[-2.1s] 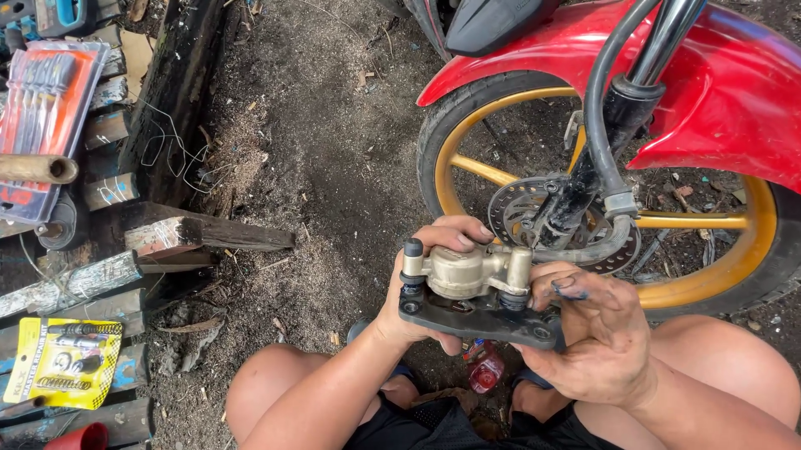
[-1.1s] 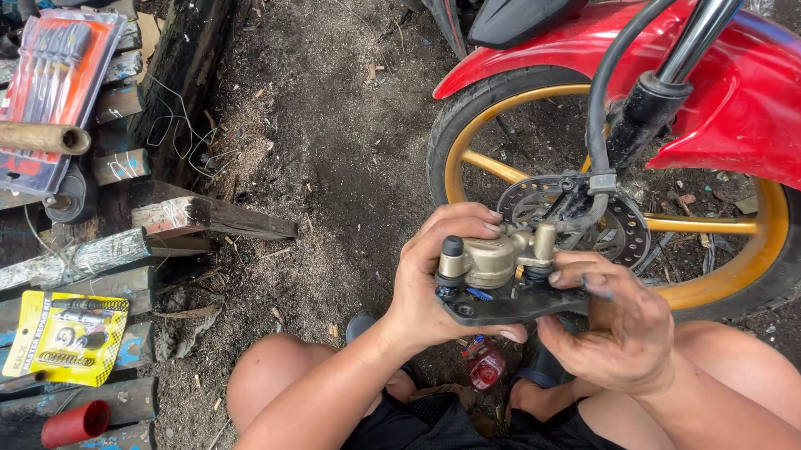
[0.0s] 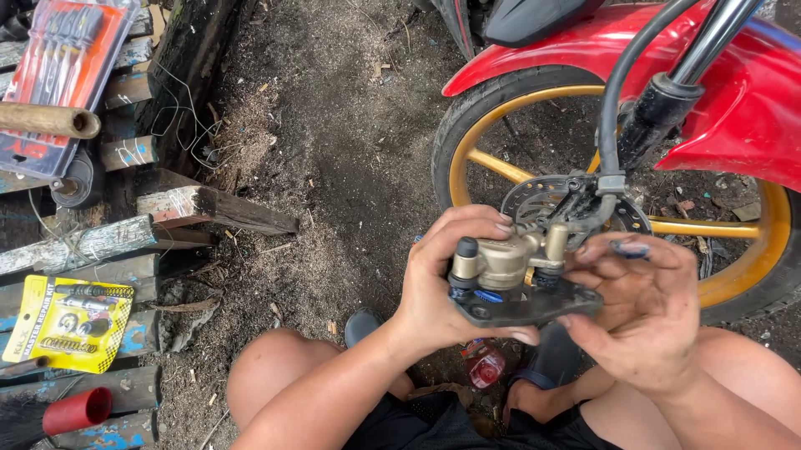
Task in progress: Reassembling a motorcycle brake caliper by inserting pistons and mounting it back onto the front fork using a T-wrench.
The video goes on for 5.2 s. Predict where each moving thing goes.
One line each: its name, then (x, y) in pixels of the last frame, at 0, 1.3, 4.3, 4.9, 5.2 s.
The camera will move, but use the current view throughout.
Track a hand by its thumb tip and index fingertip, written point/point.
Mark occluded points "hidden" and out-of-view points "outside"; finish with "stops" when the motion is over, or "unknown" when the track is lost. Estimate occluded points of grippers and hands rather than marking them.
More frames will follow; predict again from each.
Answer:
brass-colored brake caliper with black bracket: (513, 273) (492, 255) (618, 129) (587, 220) (613, 219)
left hand: (534, 335)/(505, 235) (507, 308)/(494, 225) (443, 185)/(461, 155) (527, 239)/(523, 184) (565, 229)/(571, 181)
right hand: (570, 323)/(633, 251) (665, 304)/(623, 222) (678, 115)/(650, 100) (682, 208)/(700, 95) (699, 212)/(710, 106)

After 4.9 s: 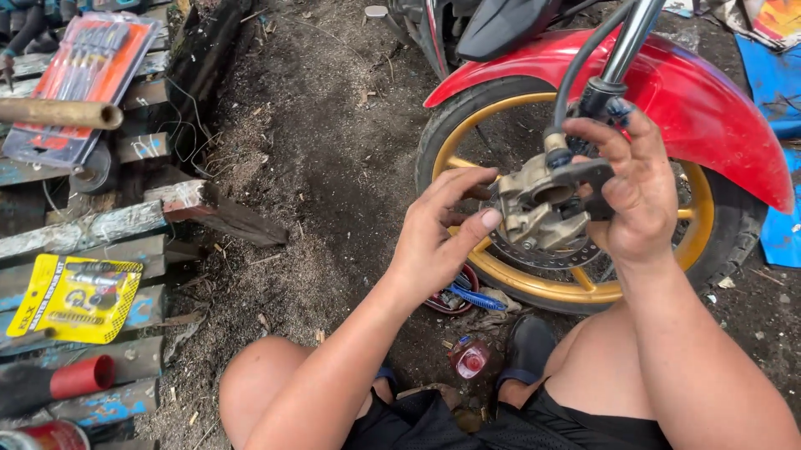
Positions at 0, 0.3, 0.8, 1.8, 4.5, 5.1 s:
brass-colored brake caliper with black bracket: (546, 202) (566, 202) (547, 207) (518, 200) (557, 171) (539, 191)
left hand: (499, 217)/(494, 175) (528, 207)/(531, 170) (541, 216)/(531, 180) (476, 208)/(479, 177) outside (363, 329)/(358, 269)
right hand: (616, 188)/(622, 105) (631, 194)/(631, 114) (586, 209)/(606, 121) (545, 209)/(572, 118) (593, 156)/(579, 119) (576, 178)/(601, 120)

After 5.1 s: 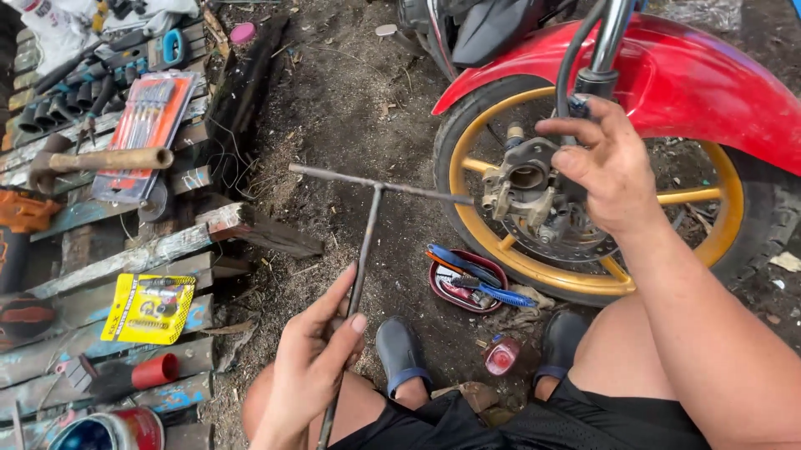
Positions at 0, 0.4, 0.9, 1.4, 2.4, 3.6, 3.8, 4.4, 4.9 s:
brass-colored brake caliper with black bracket: (528, 181) (524, 182) (518, 176) (514, 173) (508, 176) (503, 182) (503, 183) (501, 185) (494, 188)
steel T-handle wrench: (362, 269) (396, 260) (422, 265) (446, 270) (449, 271) (444, 275) (445, 275) (451, 283) (423, 275)
left hand: (361, 326)/(356, 271) (402, 310)/(392, 259) (436, 313)/(413, 261) (469, 320)/(438, 267) (507, 340)/(441, 282) (503, 340)/(436, 286) (506, 340)/(439, 287) (515, 346)/(446, 296) (419, 337)/(427, 308)
right hand: (562, 164)/(582, 102) (554, 166)/(576, 104) (548, 162)/(570, 105) (544, 161)/(569, 108) (538, 166)/(555, 114) (491, 226)/(519, 130) (491, 226)/(518, 131) (492, 231)/(514, 139) (481, 228)/(515, 141)

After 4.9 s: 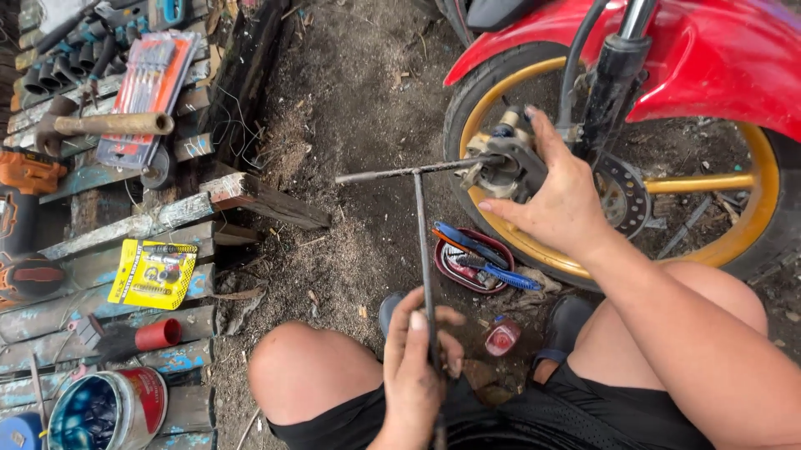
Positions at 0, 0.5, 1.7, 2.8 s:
brass-colored brake caliper with black bracket: (504, 164) (505, 158) (507, 160) (487, 155)
steel T-handle wrench: (424, 256) (430, 247) stops
left hand: (418, 320)/(428, 291) (456, 392)/(435, 326) (455, 342)/(455, 297) (429, 201)/(456, 139)
right hand: (488, 207)/(530, 112) (498, 209)/(526, 106) (494, 196)/(532, 112) (490, 196)/(509, 97)

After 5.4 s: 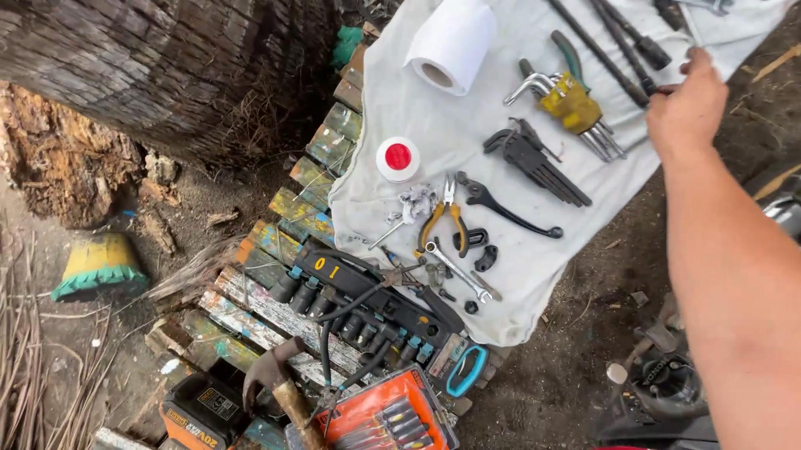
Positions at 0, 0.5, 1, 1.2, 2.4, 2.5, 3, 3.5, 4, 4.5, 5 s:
steel T-handle wrench: (625, 48) (678, 35) (639, 422) outside outside outside outside outside outside outside outside
right hand: (668, 98)/(685, 53) (679, 58)/(707, 45) outside outside outside outside outside outside outside outside outside

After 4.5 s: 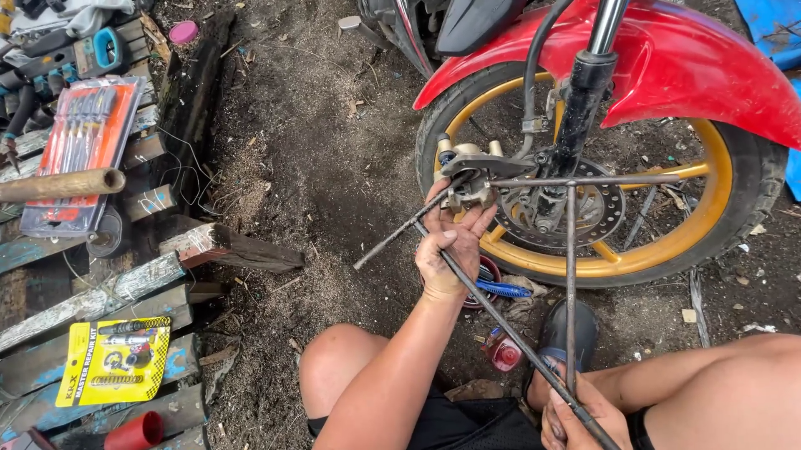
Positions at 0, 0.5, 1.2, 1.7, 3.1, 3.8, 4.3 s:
steel T-handle wrench: (479, 295) (485, 294) (495, 290) (495, 289) (490, 286) (487, 285) (482, 286)
steel T-handle wrench: (571, 266) (548, 273) (527, 283) (521, 283) stops
right hand: (552, 402)/(547, 363) (533, 397)/(525, 362) (487, 386)/(479, 361) (471, 391)/(467, 360) (558, 322)/(458, 345) (547, 321)/(469, 341) (528, 327)/(471, 346)

